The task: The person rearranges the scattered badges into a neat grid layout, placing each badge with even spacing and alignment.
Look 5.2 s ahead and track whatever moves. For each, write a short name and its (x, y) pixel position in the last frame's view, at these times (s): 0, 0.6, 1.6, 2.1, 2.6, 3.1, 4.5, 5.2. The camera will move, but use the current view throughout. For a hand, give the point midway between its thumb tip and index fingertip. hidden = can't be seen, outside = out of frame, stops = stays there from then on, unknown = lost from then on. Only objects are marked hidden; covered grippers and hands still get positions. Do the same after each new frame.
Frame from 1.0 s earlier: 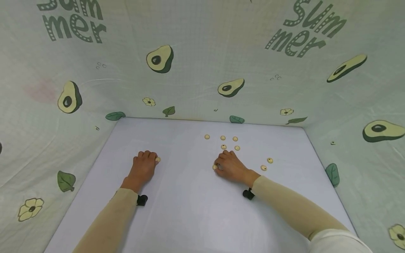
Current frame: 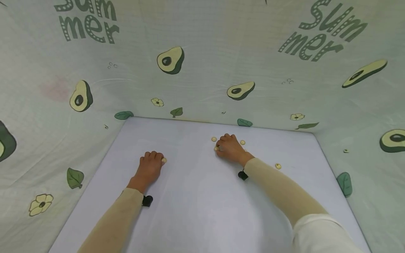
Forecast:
small round yellow badge: (273, 173) (273, 173) (273, 173) (273, 173) (273, 173) (273, 173) (273, 174) (256, 163)
right hand: (219, 150) (214, 150) (218, 147) (233, 148) (262, 155) (280, 172) (276, 176) (259, 165)

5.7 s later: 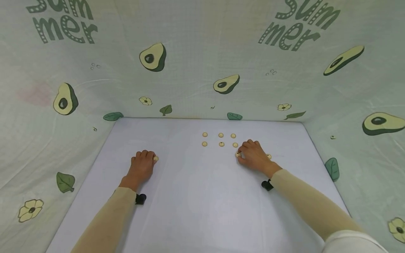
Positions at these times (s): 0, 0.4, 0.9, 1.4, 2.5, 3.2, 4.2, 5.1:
small round yellow badge: (269, 156) (269, 156) (269, 156) (269, 156) hidden (269, 157) (257, 154) (229, 155)
right hand: (241, 156) (240, 158) (240, 158) (239, 158) (271, 154) (273, 158) (262, 157) (232, 157)

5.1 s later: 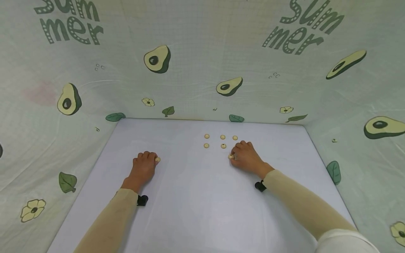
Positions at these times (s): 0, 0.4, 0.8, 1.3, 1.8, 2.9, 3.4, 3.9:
small round yellow badge: (158, 160) (158, 160) (158, 160) (158, 160) (158, 159) (186, 154) (204, 156) (206, 157)
left hand: (155, 162) (155, 162) (155, 162) (155, 162) (155, 161) (183, 155) (202, 158) (204, 159)

